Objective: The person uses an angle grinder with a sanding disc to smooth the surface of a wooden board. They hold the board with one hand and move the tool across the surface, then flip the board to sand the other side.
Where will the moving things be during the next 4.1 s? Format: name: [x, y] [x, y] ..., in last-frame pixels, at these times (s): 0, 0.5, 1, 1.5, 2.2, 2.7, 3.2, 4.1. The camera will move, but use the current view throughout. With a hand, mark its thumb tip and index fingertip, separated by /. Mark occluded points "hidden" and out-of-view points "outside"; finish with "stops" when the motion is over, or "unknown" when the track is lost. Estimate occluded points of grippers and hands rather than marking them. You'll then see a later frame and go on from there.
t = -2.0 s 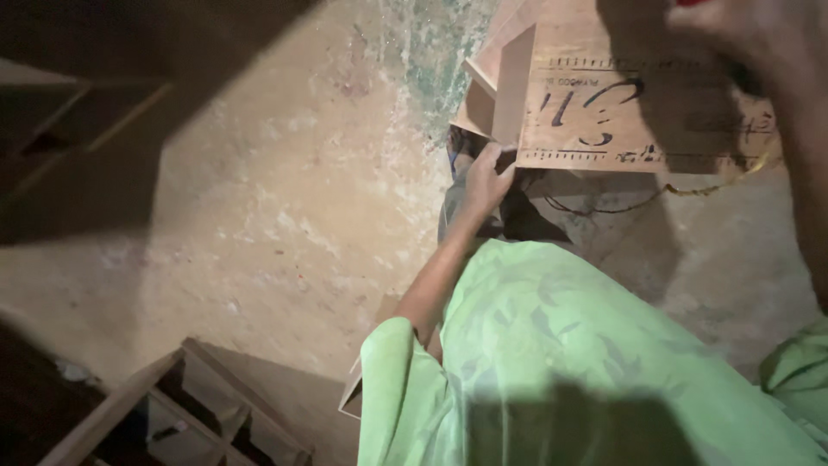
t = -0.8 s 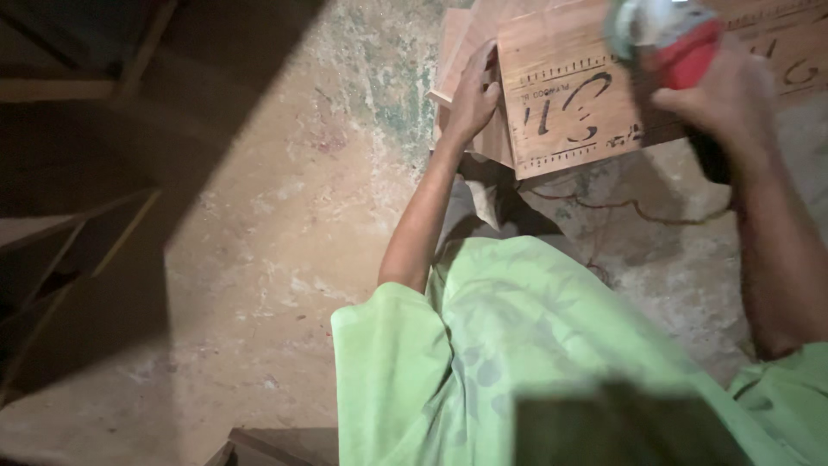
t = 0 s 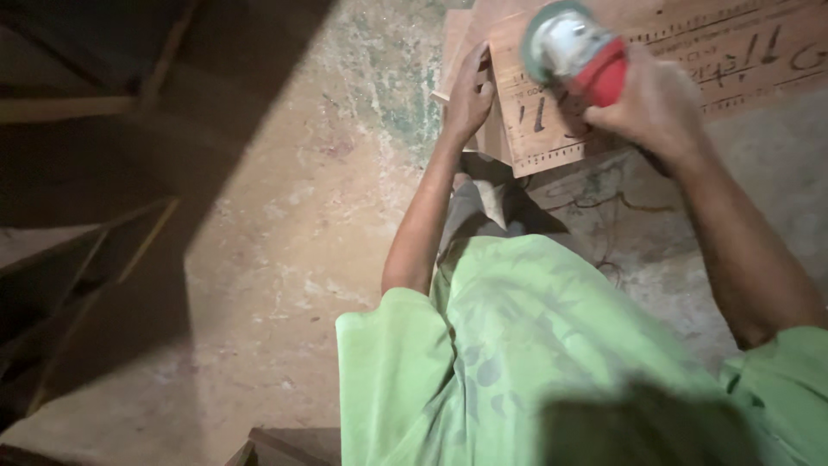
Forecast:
red angle grinder with sanding disc: [589, 65] [686, 93] [692, 113] [598, 135] [594, 164] [594, 188] [656, 183] [694, 179]
left hand: [488, 85]/[484, 41] [487, 89]/[488, 45] [486, 89]/[488, 47] [489, 83]/[487, 43] [484, 78]/[485, 66] unknown
right hand: [594, 114]/[629, 66] [658, 143]/[710, 96] [661, 158]/[723, 109] [601, 182]/[637, 136] [604, 208]/[637, 169] [597, 226]/[632, 198] [633, 226]/[673, 208] [674, 217]/[712, 193]

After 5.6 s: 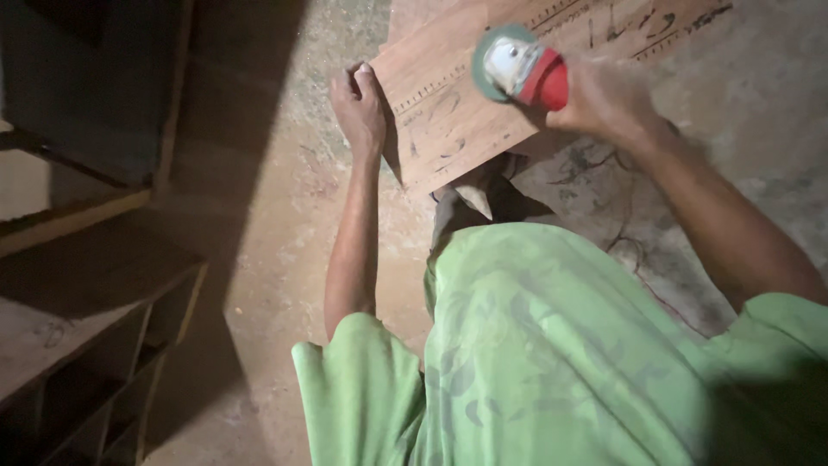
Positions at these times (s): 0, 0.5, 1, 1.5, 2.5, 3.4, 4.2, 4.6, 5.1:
red angle grinder with sanding disc: [533, 74] [562, 32] outside outside outside outside [637, 21] outside outside
left hand: [364, 69]/[363, 66] [362, 68]/[361, 71] [364, 69]/[362, 69] [364, 66]/[363, 66] [361, 64]/[359, 69] [360, 60]/[354, 68] [353, 60]/[351, 72] stops
right hand: [563, 118]/[584, 68] [580, 83]/[598, 17] [633, 39]/outside [614, 19]/outside outside [698, 40]/outside [662, 66]/[689, 22] [756, 36]/outside [742, 40]/outside

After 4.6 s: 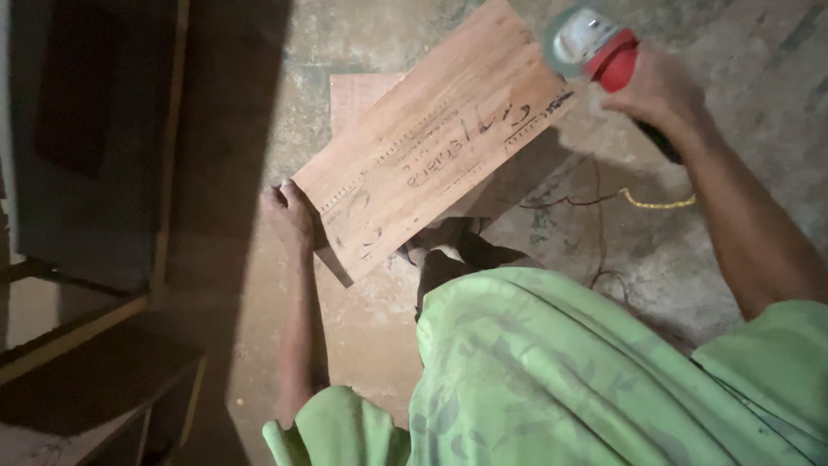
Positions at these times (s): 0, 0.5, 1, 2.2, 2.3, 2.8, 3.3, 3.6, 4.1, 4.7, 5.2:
red angle grinder with sanding disc: [602, 53] [596, 56] [540, 109] [544, 155] [528, 164] [620, 109] [607, 100] [613, 96] [619, 81] [637, 91] [498, 136]
left hand: [286, 182]/[285, 188] [286, 182]/[286, 191] [284, 179]/[284, 184] [287, 182]/[288, 187] [286, 181]/[287, 187] [286, 183]/[287, 191] [288, 181]/[289, 189] [288, 181]/[288, 189] [289, 180]/[289, 191] [295, 179]/[296, 185] [311, 155]/[313, 147]
right hand: [600, 105]/[624, 64] [591, 109]/[618, 70] [563, 150]/[577, 112] [568, 191]/[584, 155] [559, 197]/[573, 160] [619, 160]/[643, 123] [609, 144]/[630, 106] [610, 143]/[641, 104] [617, 133]/[642, 94] [628, 139]/[659, 97] [514, 178]/[530, 134]

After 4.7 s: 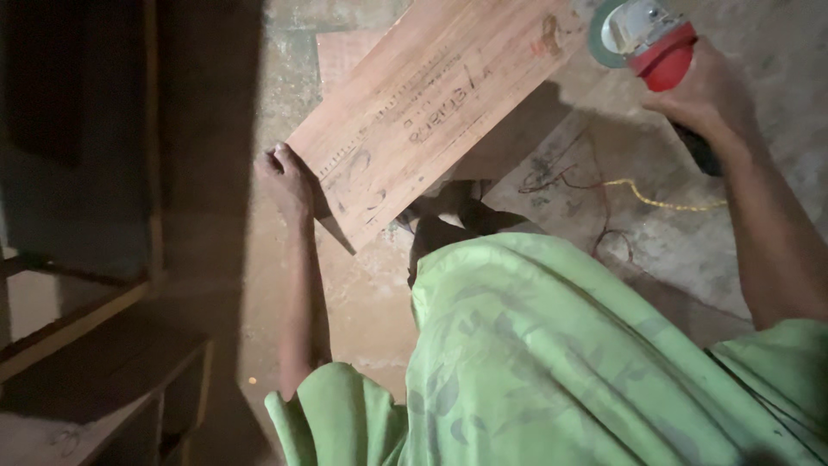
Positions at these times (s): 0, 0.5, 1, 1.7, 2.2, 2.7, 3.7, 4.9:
red angle grinder with sanding disc: [655, 45] [500, 99] [482, 103] [467, 110] [407, 145] [361, 84] [388, 97] [356, 82]
left hand: [281, 147]/[283, 153] [297, 120]/[298, 111] [362, 137]/[327, 109] [354, 175]/[331, 151] [315, 165]/[322, 152] [309, 168]/[314, 149] [303, 161]/[317, 143] [298, 155]/[312, 136]
right hand: [641, 100]/[679, 52] [516, 145]/[536, 96] [495, 149]/[510, 100] [489, 147]/[489, 99] [442, 155]/[420, 115] [393, 94]/[376, 62] [422, 111]/[403, 67] [391, 113]/[377, 67]

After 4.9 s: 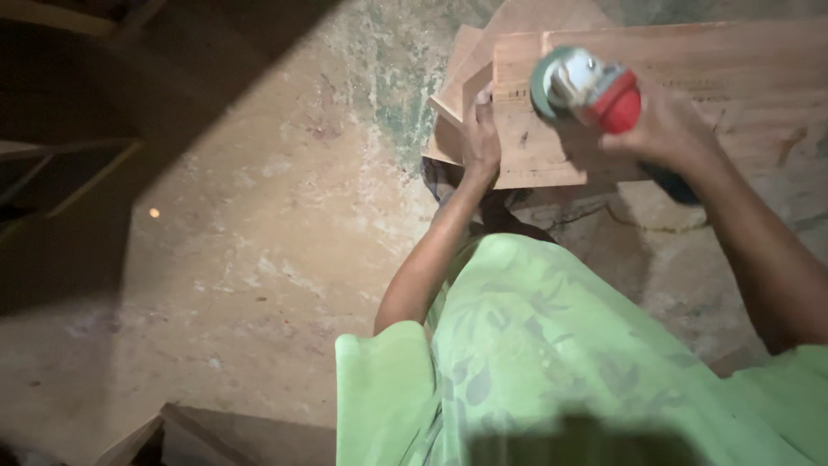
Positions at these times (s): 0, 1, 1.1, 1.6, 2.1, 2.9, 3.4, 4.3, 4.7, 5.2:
red angle grinder with sanding disc: [600, 93] [627, 102] [626, 99] [635, 75] [633, 70] [641, 87] [648, 121] [640, 124] [640, 120] [637, 167]
right hand: [604, 147]/[626, 99] [618, 151]/[647, 97] [615, 149]/[646, 97] [620, 124]/[655, 70] [615, 122]/[655, 69] [625, 142]/[666, 95] [623, 167]/[664, 123] [619, 170]/[658, 133] [617, 169]/[661, 130] [615, 209]/[659, 175]

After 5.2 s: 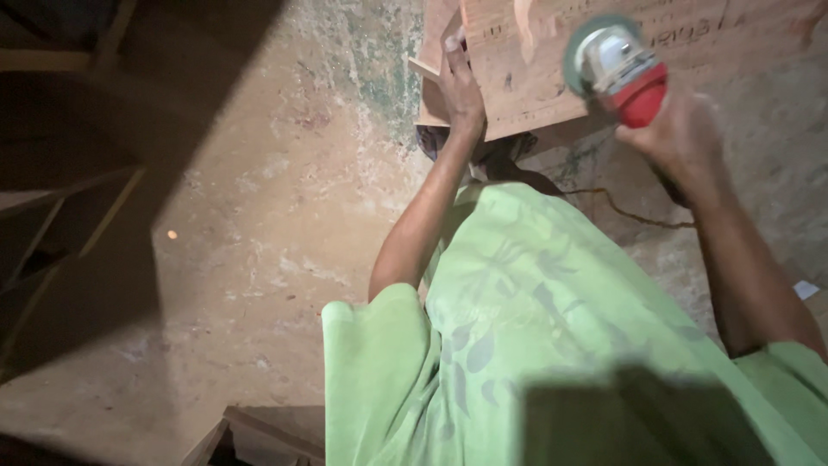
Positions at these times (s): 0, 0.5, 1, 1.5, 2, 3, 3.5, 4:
red angle grinder with sanding disc: [627, 80] [607, 119] [591, 137] [710, 112] [768, 121] outside outside [493, 13]
left hand: [450, 41]/[464, 27] [452, 45]/[466, 35] [451, 42]/[461, 31] [553, 51]/outside [533, 55]/outside [364, 8]/[372, 1] [365, 10]/[383, 7] [359, 6]/[377, 1]
right hand: [612, 132]/[654, 83] [600, 169]/[637, 128] [594, 181]/[628, 137] [673, 162]/[723, 129] [716, 157]/[759, 144] [539, 52]/outside outside [531, 47]/outside

